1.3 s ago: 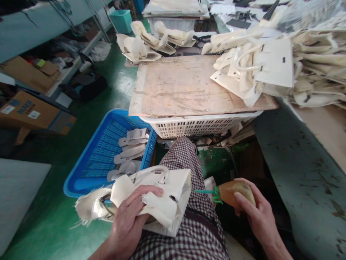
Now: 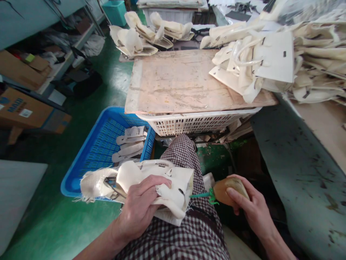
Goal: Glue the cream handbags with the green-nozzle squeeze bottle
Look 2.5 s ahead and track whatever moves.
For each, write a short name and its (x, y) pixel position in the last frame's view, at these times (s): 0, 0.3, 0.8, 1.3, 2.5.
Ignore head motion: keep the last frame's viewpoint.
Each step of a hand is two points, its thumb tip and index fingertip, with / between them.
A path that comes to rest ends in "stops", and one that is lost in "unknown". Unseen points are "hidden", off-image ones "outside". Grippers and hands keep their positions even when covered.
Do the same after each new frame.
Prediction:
green-nozzle glue squeeze bottle: (228, 191) (227, 200) (229, 196) hidden (229, 201)
left hand: (161, 193)/(170, 195) (161, 189)/(170, 191) (161, 188)/(169, 191) (161, 183)/(169, 185) (164, 184)/(171, 186)
right hand: (229, 188)/(229, 180) (228, 197)/(224, 185) (229, 192)/(230, 183) unknown

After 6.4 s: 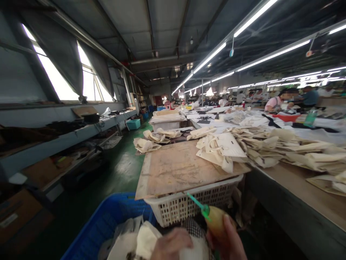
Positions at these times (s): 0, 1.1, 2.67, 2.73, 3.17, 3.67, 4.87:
cream handbag: (154, 244) outside outside outside outside outside (175, 248)
left hand: (179, 236)/(183, 229) (188, 233)/(192, 234) (189, 231)/(192, 234) (188, 231)/(191, 233) (184, 229)/(188, 231) (183, 229)/(186, 232) (174, 218)/(178, 217)

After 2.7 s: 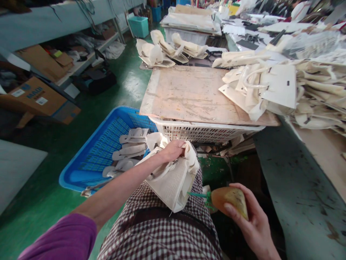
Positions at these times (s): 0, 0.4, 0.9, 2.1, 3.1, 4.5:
green-nozzle glue squeeze bottle: (228, 201) (227, 208) (231, 189) (252, 200) (225, 178) (225, 183)
cream handbag: (170, 176) (170, 176) (170, 174) (171, 162) (164, 162) (162, 167)
left hand: (185, 153)/(187, 155) (182, 151)/(185, 153) (181, 150)/(183, 153) (174, 142)/(179, 142) (172, 159)/(176, 162) (172, 167)/(178, 169)
right hand: (226, 205)/(230, 190) (226, 211)/(229, 194) (229, 190)/(237, 179) (262, 199)/(249, 188) (222, 178)/(229, 170) (223, 183)/(227, 173)

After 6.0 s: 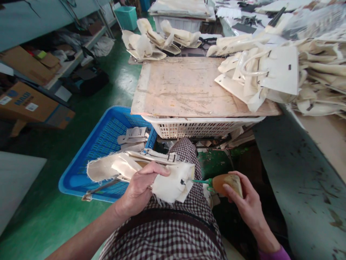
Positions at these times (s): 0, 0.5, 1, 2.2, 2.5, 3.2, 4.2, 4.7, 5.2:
green-nozzle glue squeeze bottle: (226, 185) (224, 179) (225, 180) (225, 185) (226, 185) (226, 189) (227, 200) (230, 193) (227, 193)
left hand: (163, 175)/(167, 177) (162, 177)/(168, 178) (163, 174)/(168, 177) (162, 181)/(170, 183) (161, 184)/(169, 187) (163, 183)/(168, 187) (166, 183)/(169, 185) stops
right hand: (225, 185)/(230, 175) (221, 181)/(229, 171) (221, 183)/(230, 172) (223, 186)/(228, 175) (225, 184)/(229, 176) (224, 188)/(230, 178) (229, 195)/(223, 187) (232, 189)/(230, 184) (228, 189)/(228, 184)

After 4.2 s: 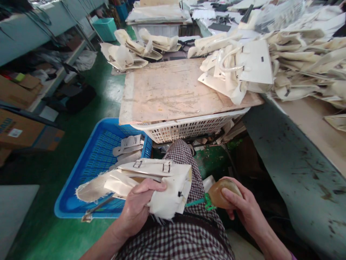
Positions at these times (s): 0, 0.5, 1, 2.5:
green-nozzle glue squeeze bottle: (223, 194) (225, 187) (223, 187) (252, 204)
cream handbag: (145, 185) (145, 184) (145, 184) (121, 204)
left hand: (160, 189)/(164, 191) (161, 187)/(163, 189) (161, 187)/(164, 191) (108, 158)/(118, 159)
right hand: (223, 189)/(219, 183) (226, 183)/(224, 178) (222, 183)/(223, 179) (257, 202)/(231, 190)

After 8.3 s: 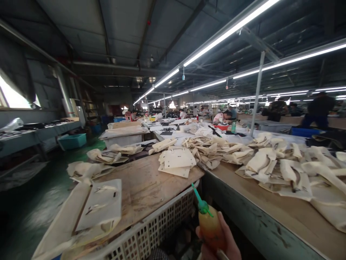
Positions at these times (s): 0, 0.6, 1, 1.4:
green-nozzle glue squeeze bottle: (211, 227) (205, 232) (202, 235) outside

